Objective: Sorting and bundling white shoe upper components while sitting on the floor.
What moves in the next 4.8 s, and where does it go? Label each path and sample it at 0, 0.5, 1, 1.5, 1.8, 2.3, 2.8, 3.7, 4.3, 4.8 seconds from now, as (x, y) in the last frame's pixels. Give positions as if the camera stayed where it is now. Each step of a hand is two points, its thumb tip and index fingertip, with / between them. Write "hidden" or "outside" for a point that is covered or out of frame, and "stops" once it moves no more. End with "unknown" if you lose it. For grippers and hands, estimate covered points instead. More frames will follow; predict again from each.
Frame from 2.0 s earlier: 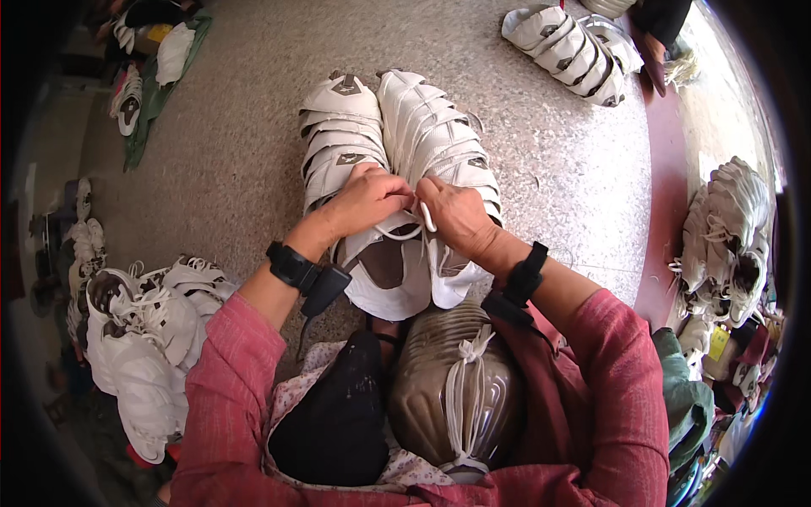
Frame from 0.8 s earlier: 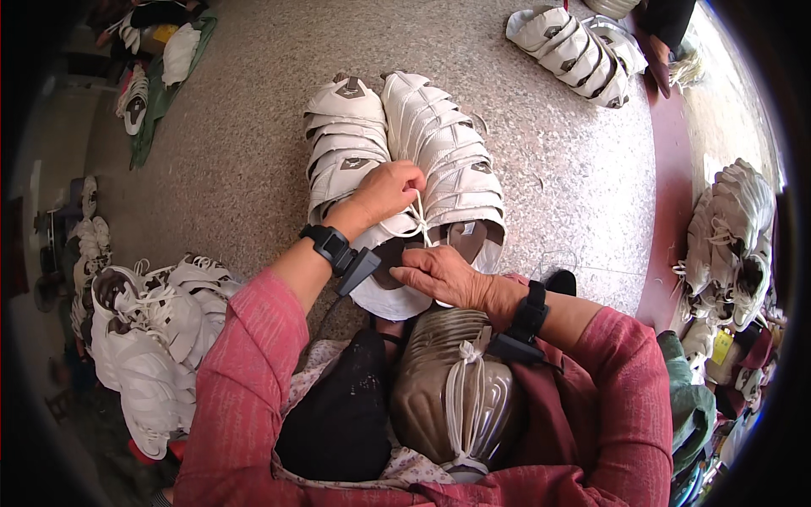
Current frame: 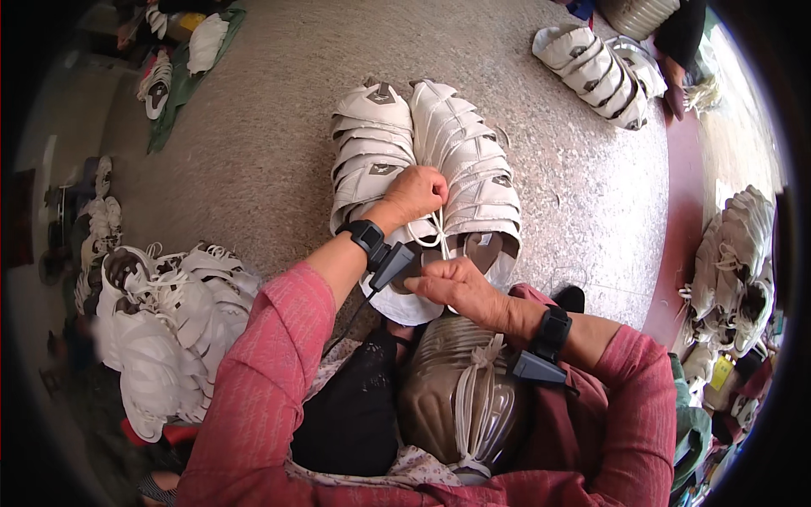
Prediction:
tied bundle of white shoe uppers: (423, 188) (410, 193) (267, 205) (254, 218) (242, 235) (242, 235) (242, 235) (242, 235) (242, 235) (250, 219)
left hand: (441, 197)/(442, 198) (472, 225)/(452, 214) (263, 165)/(253, 180) (278, 220)/(271, 217) (347, 339)/(343, 329) (352, 438)/(360, 434) (333, 411)/(341, 404) (353, 374)/(358, 348) (328, 334)/(337, 326) (292, 207)/(273, 206)
right hand: (416, 290)/(437, 306) (627, 328)/(610, 330) (615, 375)/(608, 339) (599, 350)/(609, 313) (587, 371)/(609, 325) (594, 482)/(651, 439) outside/(610, 489) (540, 481)/(560, 463) (531, 488)/(551, 472) (541, 500)/(563, 478)

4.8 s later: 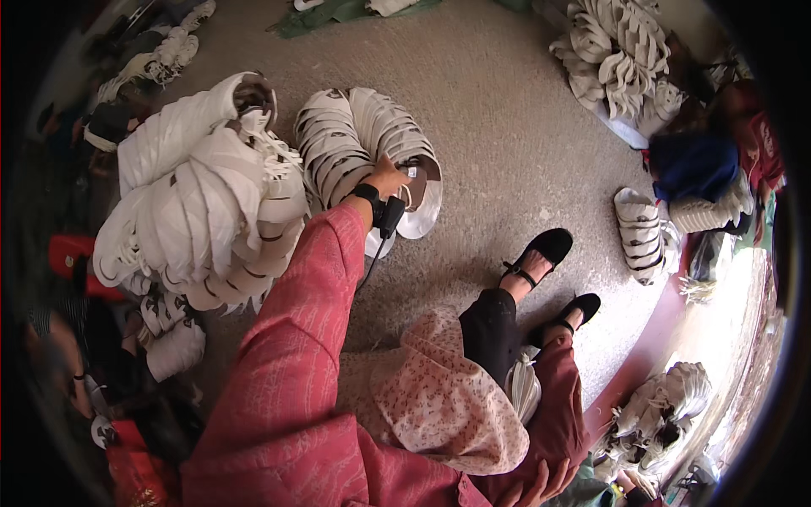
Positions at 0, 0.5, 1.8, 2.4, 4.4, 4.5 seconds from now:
tied bundle of white shoe uppers: (370, 158) (395, 209) (300, 338) (276, 346) (300, 314) (303, 314)
left hand: (410, 177)/(385, 163) (400, 205)/(385, 195) (278, 393)/(277, 387) (265, 365)/(266, 363) (304, 319)/(304, 319) (303, 316)/(303, 317)

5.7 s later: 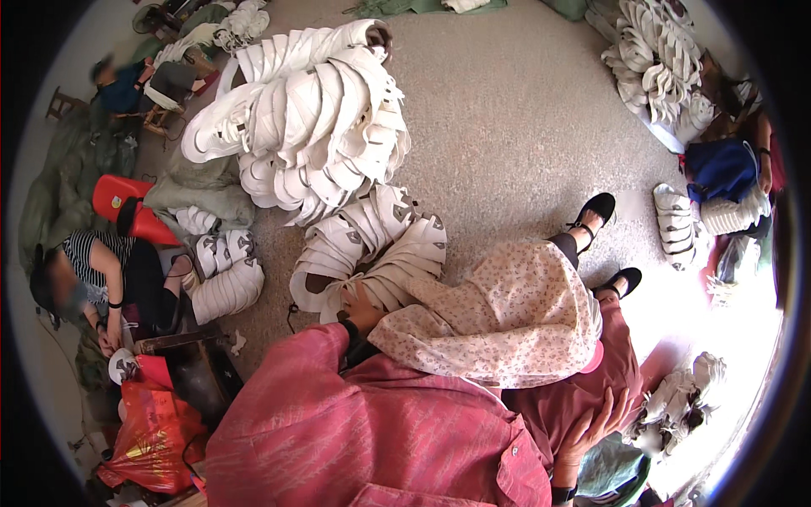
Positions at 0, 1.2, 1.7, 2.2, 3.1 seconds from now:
tied bundle of white shoe uppers: (371, 256) (368, 238) stops
left hand: (389, 314)/(355, 281) (422, 361)/(436, 301) (463, 351)/(475, 339) (519, 336)/(512, 325) (500, 325)/(520, 295)
right hand: (596, 410)/(612, 390) (551, 426)/(589, 405) (525, 453)/(554, 433) (519, 450)/(528, 434) (490, 399)/(491, 385)

